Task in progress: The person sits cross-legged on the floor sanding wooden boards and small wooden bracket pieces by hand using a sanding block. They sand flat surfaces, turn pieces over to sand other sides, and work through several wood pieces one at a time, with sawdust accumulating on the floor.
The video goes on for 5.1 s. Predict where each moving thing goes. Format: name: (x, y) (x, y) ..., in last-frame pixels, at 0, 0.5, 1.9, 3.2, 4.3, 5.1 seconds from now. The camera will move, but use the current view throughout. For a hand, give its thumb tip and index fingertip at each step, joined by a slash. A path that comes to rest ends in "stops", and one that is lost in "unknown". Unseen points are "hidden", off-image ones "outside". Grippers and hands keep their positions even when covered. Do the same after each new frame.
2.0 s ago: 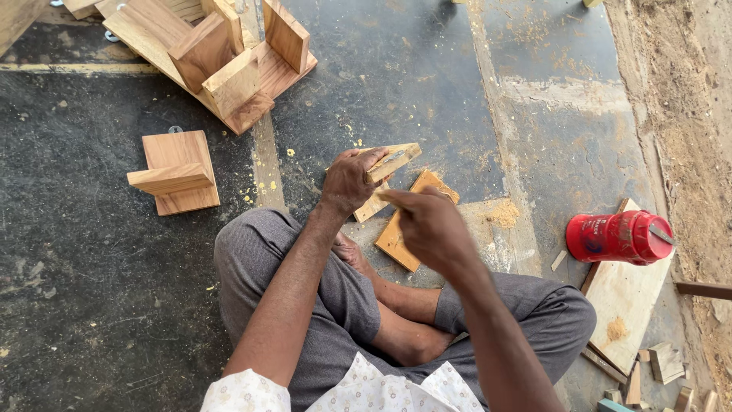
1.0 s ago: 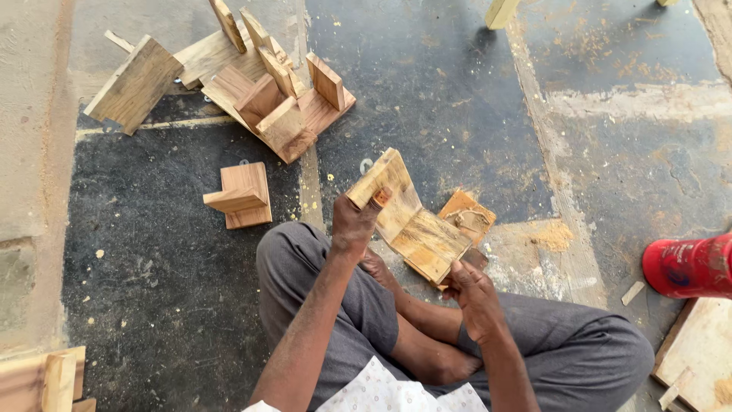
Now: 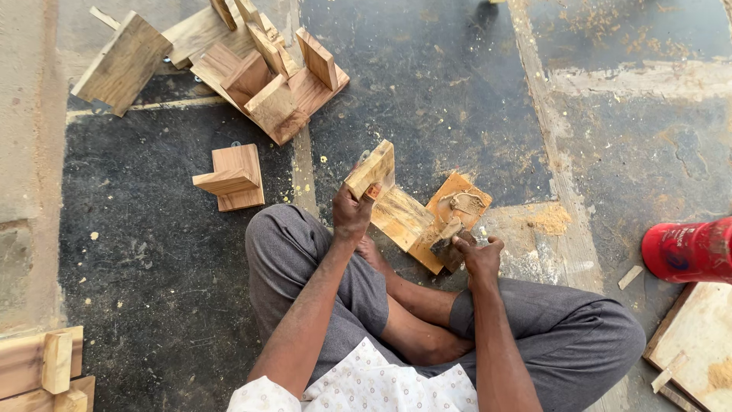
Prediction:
pale L-shaped wooden bracket: (384, 196) (384, 199) (376, 202) (366, 194) (389, 196) (398, 198)
flat dark metal putty scraper: (451, 248) (452, 253) (414, 198) (393, 200) hidden hidden
left hand: (379, 183)/(363, 165) (378, 191)/(359, 167) (375, 210)/(375, 192) (362, 218)/(365, 200) (379, 217)/(380, 171) (384, 217)/(389, 169)
right hand: (454, 237)/(490, 235) (461, 245)/(478, 243) (419, 195)/(418, 181) (382, 208)/(381, 192) (404, 195)/(384, 192) (426, 211)/(416, 200)

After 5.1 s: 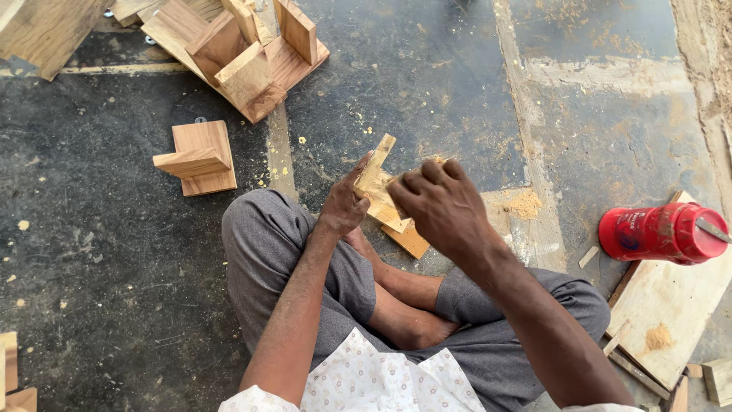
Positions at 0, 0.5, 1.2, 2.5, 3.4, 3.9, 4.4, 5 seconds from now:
pale L-shaped wooden bracket: (376, 183) (382, 181) (375, 171) (393, 167) (401, 170) (404, 169) (385, 164) (391, 173)
flat dark metal putty scraper: hidden hidden (470, 226) hidden hidden (474, 211) (476, 198) (455, 199)
left hand: (362, 202)/(367, 152) (370, 201)/(374, 151) (351, 181)/(343, 158) (400, 177)/(391, 147) (406, 179)/(399, 141) (402, 165)/(388, 154) (361, 152)/(356, 124) (380, 163)/(377, 151)
right hand: (410, 197)/(400, 186) (403, 192)/(384, 189) (468, 216)/(472, 208) (392, 191)/(380, 197) (416, 181)/(398, 190) (471, 217)/(461, 209) (478, 202)/(477, 189) (461, 198)/(452, 189)

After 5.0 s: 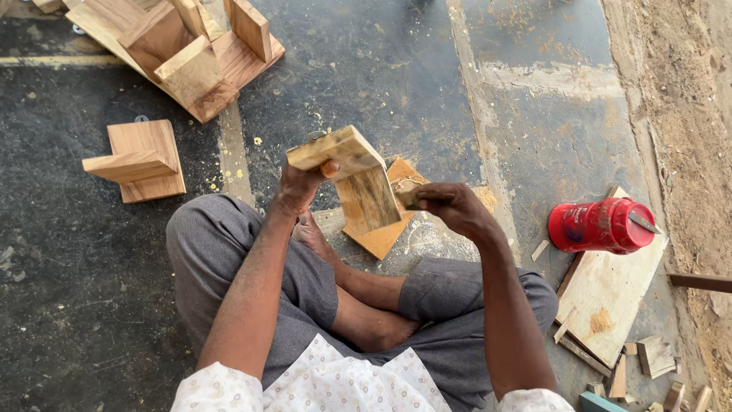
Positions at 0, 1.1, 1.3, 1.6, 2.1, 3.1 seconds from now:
pale L-shaped wooden bracket: (352, 174) (363, 187) (369, 188) (374, 194) (378, 194) (336, 183)
flat dark metal putty scraper: (416, 198) (396, 188) (405, 186) (410, 189) (404, 188) (385, 189)
left hand: (341, 164)/(337, 151) (360, 180)/(359, 171) (365, 180)/(361, 173) (375, 186)/(371, 176) (385, 191)/(381, 175) (309, 163)/(304, 141)
right hand: (422, 198)/(413, 189) (409, 212)/(392, 192) (424, 204)/(402, 190) (424, 207)/(405, 194) (397, 210)/(391, 202) (387, 194)/(380, 186)

